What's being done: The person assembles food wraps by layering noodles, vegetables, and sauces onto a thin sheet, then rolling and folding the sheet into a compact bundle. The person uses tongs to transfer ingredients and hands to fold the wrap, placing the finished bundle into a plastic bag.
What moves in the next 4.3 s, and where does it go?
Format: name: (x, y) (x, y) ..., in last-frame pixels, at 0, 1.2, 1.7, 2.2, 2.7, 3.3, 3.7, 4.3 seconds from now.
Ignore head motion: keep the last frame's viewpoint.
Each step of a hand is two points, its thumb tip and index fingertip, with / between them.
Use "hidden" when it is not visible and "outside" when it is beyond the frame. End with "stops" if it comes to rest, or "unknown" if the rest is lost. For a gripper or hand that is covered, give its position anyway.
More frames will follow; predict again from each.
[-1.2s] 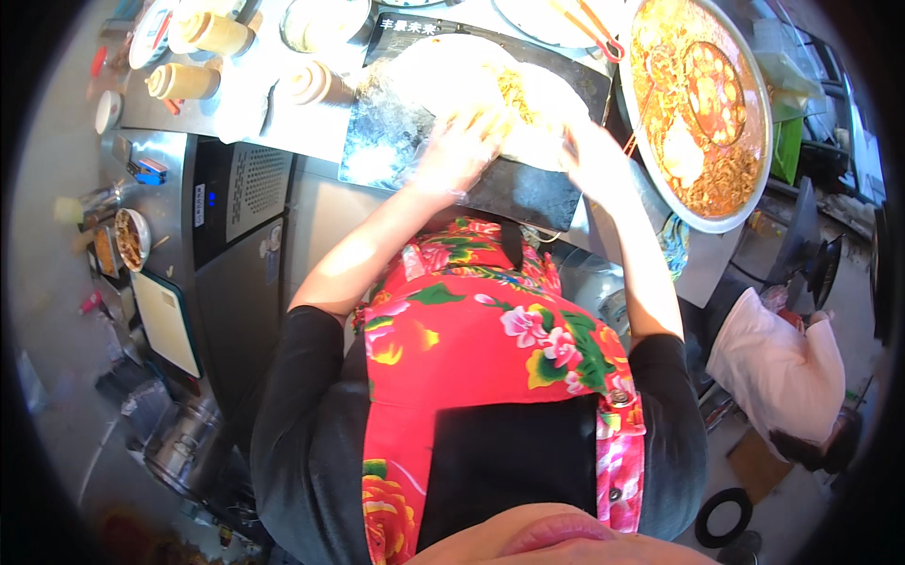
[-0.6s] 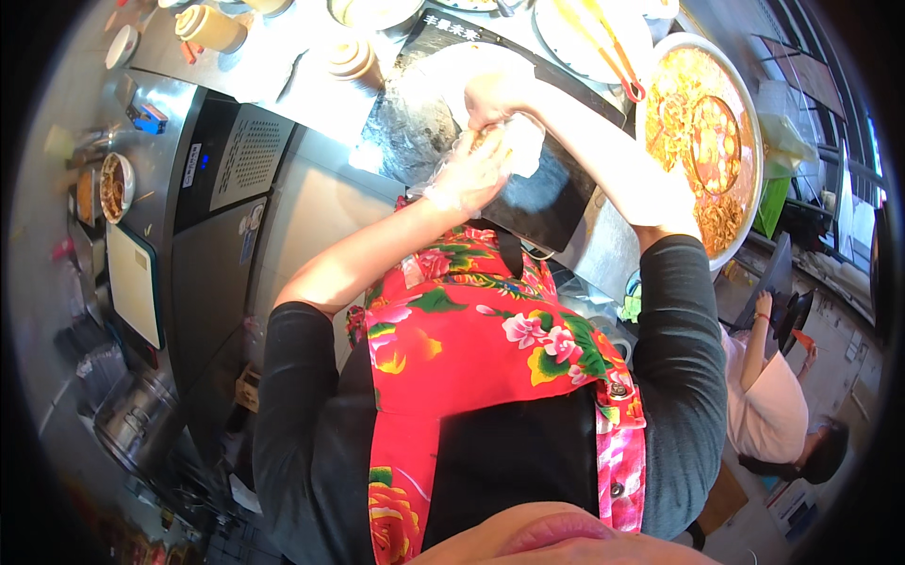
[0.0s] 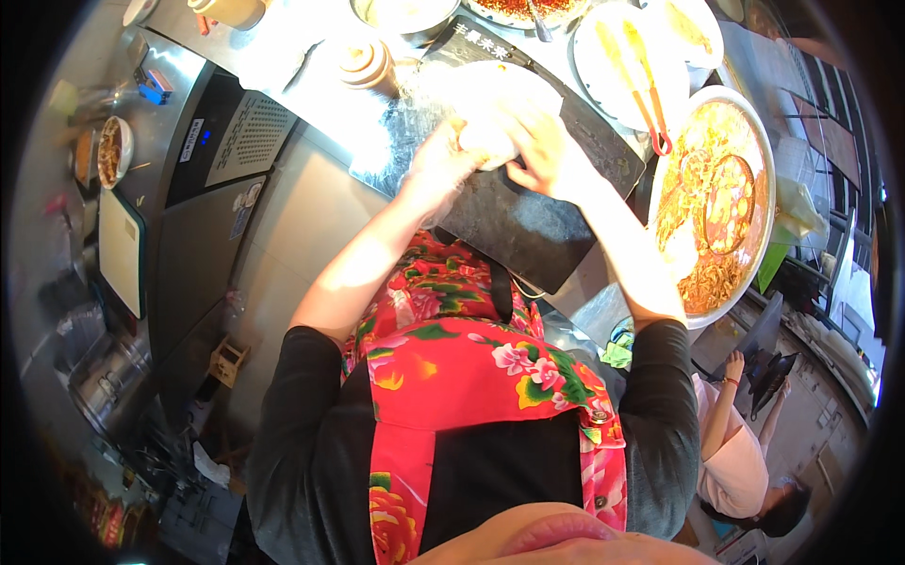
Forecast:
white filled food wrap: (492, 113) (503, 155) (489, 155) stops
clear plastic bag: hidden hidden hidden hidden (492, 311) (484, 292) (513, 284) (524, 280)
left hand: (486, 151)/(476, 118) (497, 206)/(501, 167) (534, 297)/(546, 289) (449, 199)/(449, 202) (433, 184)/(438, 183) (486, 281)/(497, 273) (493, 265)/(494, 261) (501, 278)/(493, 264)
right hand: (514, 159)/(495, 112) (515, 204)/(543, 163) (525, 291)/(537, 286) (520, 291)/(521, 294) (469, 308)/(466, 312) (538, 310)/(539, 281) (539, 315)/(537, 279) (525, 256)/(523, 241)

